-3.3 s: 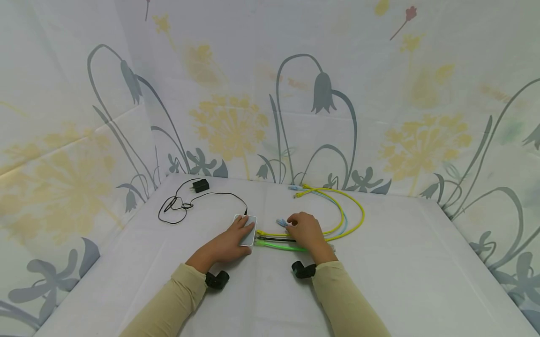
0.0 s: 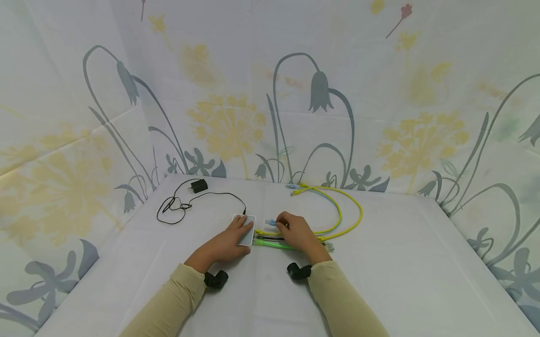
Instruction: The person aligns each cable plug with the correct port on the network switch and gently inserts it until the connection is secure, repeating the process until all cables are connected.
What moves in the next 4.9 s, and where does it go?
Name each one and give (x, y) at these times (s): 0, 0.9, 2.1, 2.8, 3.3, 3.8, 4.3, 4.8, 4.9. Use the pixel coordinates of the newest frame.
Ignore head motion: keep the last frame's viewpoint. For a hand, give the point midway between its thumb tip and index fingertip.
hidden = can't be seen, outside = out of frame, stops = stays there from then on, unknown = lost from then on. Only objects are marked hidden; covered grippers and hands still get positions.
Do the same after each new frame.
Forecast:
light blue ethernet cable: (340, 214) (338, 213) (332, 212) (329, 211) (328, 211) (327, 211) stops
right hand: (278, 223) (275, 227) (271, 227) (268, 227) stops

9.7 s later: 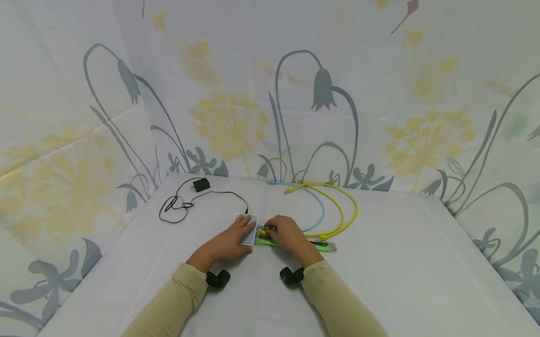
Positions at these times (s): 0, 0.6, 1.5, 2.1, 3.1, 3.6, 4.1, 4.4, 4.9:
right hand: (267, 228) (270, 231) (284, 232) (296, 228) (317, 230) (323, 236) (327, 237) (328, 238) (331, 238)

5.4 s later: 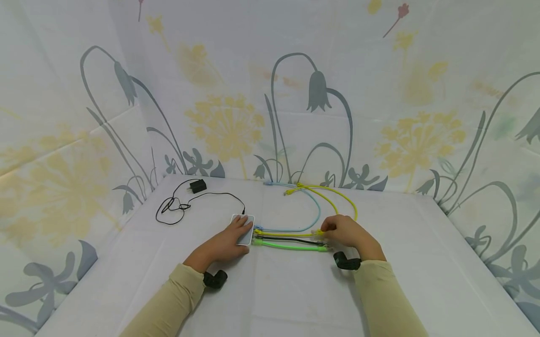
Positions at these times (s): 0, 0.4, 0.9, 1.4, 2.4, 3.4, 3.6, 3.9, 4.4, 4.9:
yellow ethernet cable: (356, 210) (355, 210) (353, 209) (350, 209) (347, 209) (342, 209) (340, 209) (339, 208) (333, 206) (329, 205)
right hand: (325, 233) (321, 226) (314, 225) (308, 225) (298, 221) (285, 221) (283, 221) (279, 220) (273, 221) (267, 221)

